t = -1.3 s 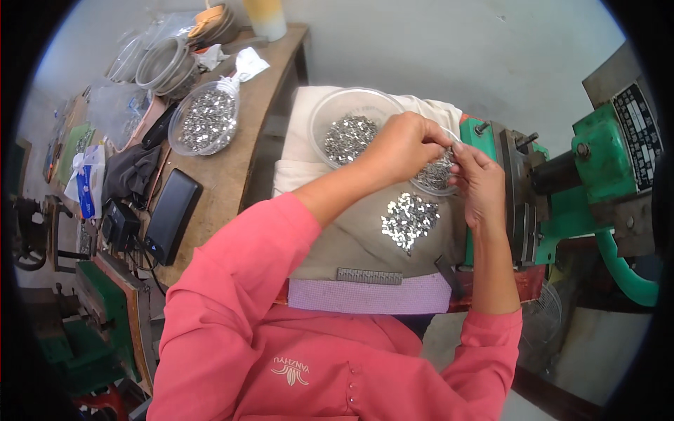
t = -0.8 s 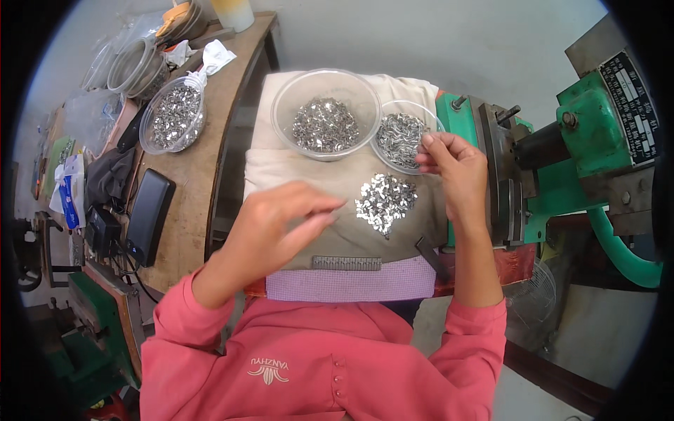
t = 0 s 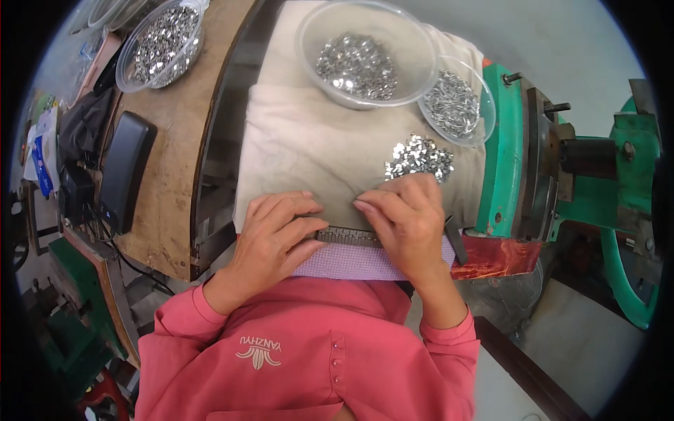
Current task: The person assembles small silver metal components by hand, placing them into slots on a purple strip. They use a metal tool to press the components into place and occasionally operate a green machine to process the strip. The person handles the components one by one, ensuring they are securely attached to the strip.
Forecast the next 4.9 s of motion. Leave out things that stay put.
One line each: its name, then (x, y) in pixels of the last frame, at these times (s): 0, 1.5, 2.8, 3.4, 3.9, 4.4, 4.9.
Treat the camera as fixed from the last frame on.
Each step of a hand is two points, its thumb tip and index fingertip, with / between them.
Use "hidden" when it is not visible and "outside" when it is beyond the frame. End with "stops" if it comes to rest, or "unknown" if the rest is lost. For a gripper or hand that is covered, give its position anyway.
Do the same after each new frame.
slotted metal jig bar: (353, 237) (328, 235) (347, 238) (350, 237) stops
right hand: (364, 206)/(368, 199) (332, 232)/(339, 222) (350, 237)/(356, 226) (352, 236)/(360, 225) (363, 238)/(371, 227) (367, 239)/(377, 228) (377, 240)/(384, 226)

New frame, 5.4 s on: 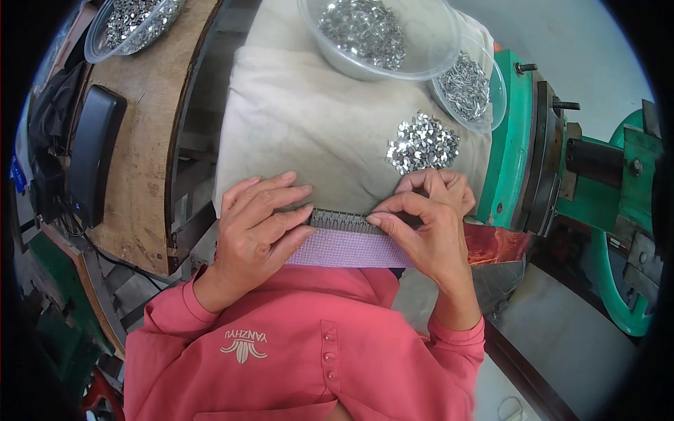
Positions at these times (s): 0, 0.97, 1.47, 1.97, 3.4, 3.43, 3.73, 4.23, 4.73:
flat metal cover bar: (454, 228) (454, 228) (454, 228) (454, 228) (439, 227) (439, 227) (444, 225) stops
right hand: (376, 224)/(384, 209) (391, 226)/(397, 215) (404, 225)/(408, 216) (481, 109)/(490, 100) (441, 247)/(453, 233) (440, 247)/(452, 233) (437, 251)/(448, 239) (391, 257)/(396, 243) (390, 256)/(394, 240)

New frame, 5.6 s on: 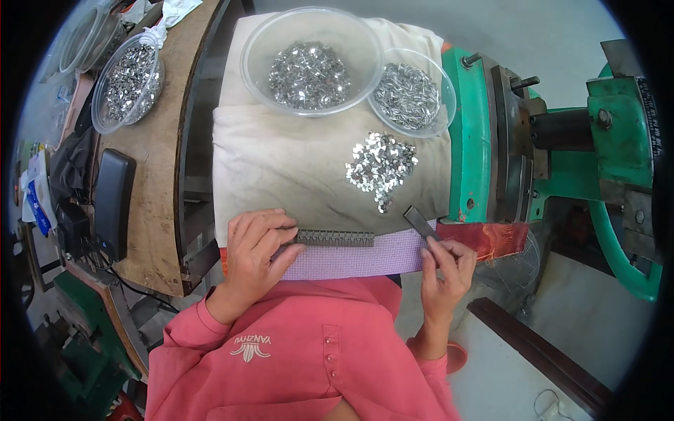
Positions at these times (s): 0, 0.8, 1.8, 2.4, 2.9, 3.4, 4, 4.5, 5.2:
slotted metal jig bar: (331, 239) (331, 240) (315, 237) (323, 239) (331, 251) (451, 236) (497, 234) (503, 194) (506, 185)
flat metal cover bar: (423, 227) (423, 226) (338, 238) (326, 242) (331, 247) (460, 234) (503, 237) (508, 196) (511, 185)
left hand: (296, 250)/(290, 236) (294, 253)/(290, 235) (283, 231)/(275, 236) (298, 244)/(286, 243) (298, 260)/(297, 243) (415, 232)/(445, 214) (508, 204)/(509, 196) (487, 210)/(513, 200) (484, 211)/(511, 198)
right hand: (420, 254)/(429, 239) (412, 251)/(422, 233) (366, 249)/(366, 228) (353, 257)/(351, 232) (363, 261)/(370, 241) (466, 253)/(489, 241) (494, 256)/(508, 257) (503, 223)/(516, 216) (516, 185)/(508, 185)

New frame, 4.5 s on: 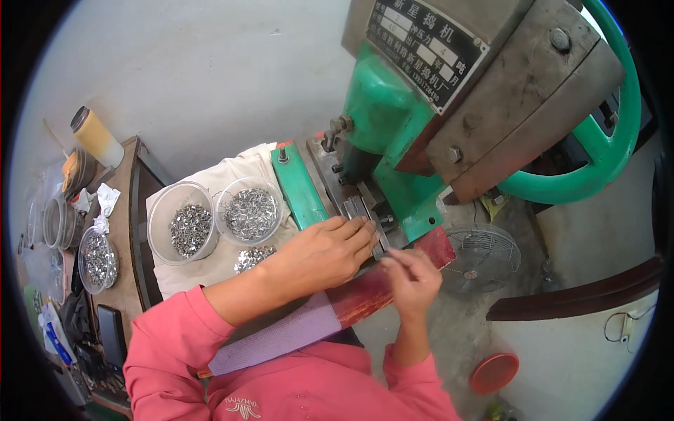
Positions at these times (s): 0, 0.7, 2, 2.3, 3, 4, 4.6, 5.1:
slotted metal jig bar: (371, 234) (366, 224) stops
flat metal cover bar: (373, 233) (367, 222) stops
sliding steel die block: (364, 219) (365, 221) (355, 209) (353, 191) (349, 192) (354, 213) (357, 227) (365, 226)
green press handwheel: (590, 179) (590, 179) (589, 179) (587, 181) (582, 186) (579, 187) (476, 213) (476, 213)
left hand: (348, 259)/(371, 235) (350, 261)/(369, 235) (356, 238)/(335, 183) (357, 217)/(331, 166) (357, 219)/(332, 163) (359, 242)/(338, 185) (356, 262)/(335, 202) (364, 264)/(345, 195)
right hand: (385, 256)/(393, 243) (382, 217)/(381, 221) (627, 75)/(623, 75) unknown

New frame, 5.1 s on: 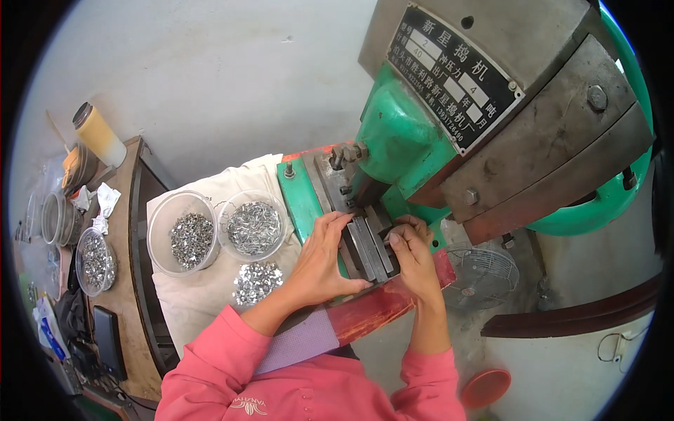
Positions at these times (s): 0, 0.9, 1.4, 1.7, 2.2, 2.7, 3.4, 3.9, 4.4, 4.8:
slotted metal jig bar: (369, 249) (297, 313) (267, 336) (251, 341) (245, 341) (246, 340) (204, 314) (167, 222) (263, 354) (270, 349)
flat metal cover bar: (371, 248) (292, 313) (257, 338) (238, 341) (300, 319) (291, 324) (291, 324) (307, 317) (315, 324) (315, 324)
left hand: (363, 285)/(348, 214) (357, 314)/(352, 272) (259, 340)/(263, 329) (247, 341)/(252, 332) (213, 326)/(240, 326) (210, 323)/(238, 326) (180, 314)/(203, 313) (159, 239)/(160, 222) (248, 349)/(265, 359) (234, 344)/(237, 340)
right hand: (390, 236)/(389, 235) (421, 326)/(423, 313) (292, 335)/(296, 330) (269, 344)/(258, 331) (326, 331)/(323, 316) (262, 348)/(250, 327) (265, 339)/(261, 307) (311, 335)/(310, 317) (276, 356)/(265, 341) (284, 351)/(275, 337)

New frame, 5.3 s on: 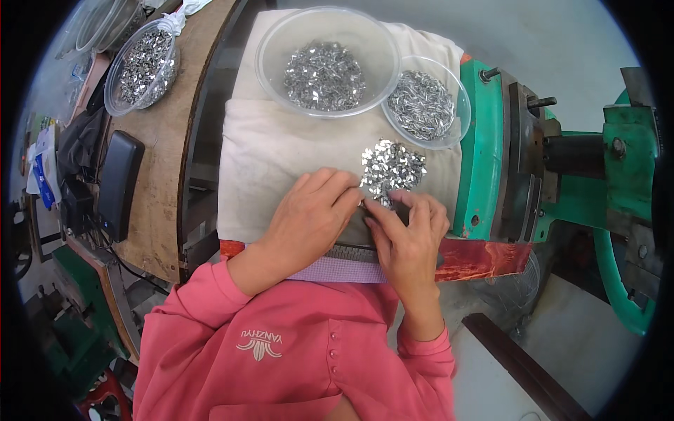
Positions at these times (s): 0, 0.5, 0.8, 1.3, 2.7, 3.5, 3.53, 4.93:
left hand: (347, 213)/(360, 194) (321, 213)/(322, 201) (320, 215)/(322, 205) (309, 220)/(312, 208) (337, 263)/(333, 251) (334, 263)/(332, 248) (333, 263)/(331, 247) (325, 210)/(322, 201)
right hand: (374, 222)/(374, 203) (361, 224)/(361, 215) (355, 226)/(356, 216) (352, 233)/(354, 226) (374, 220)/(375, 211) (360, 254)/(360, 248) (364, 248)/(365, 242) (350, 212)/(353, 204)

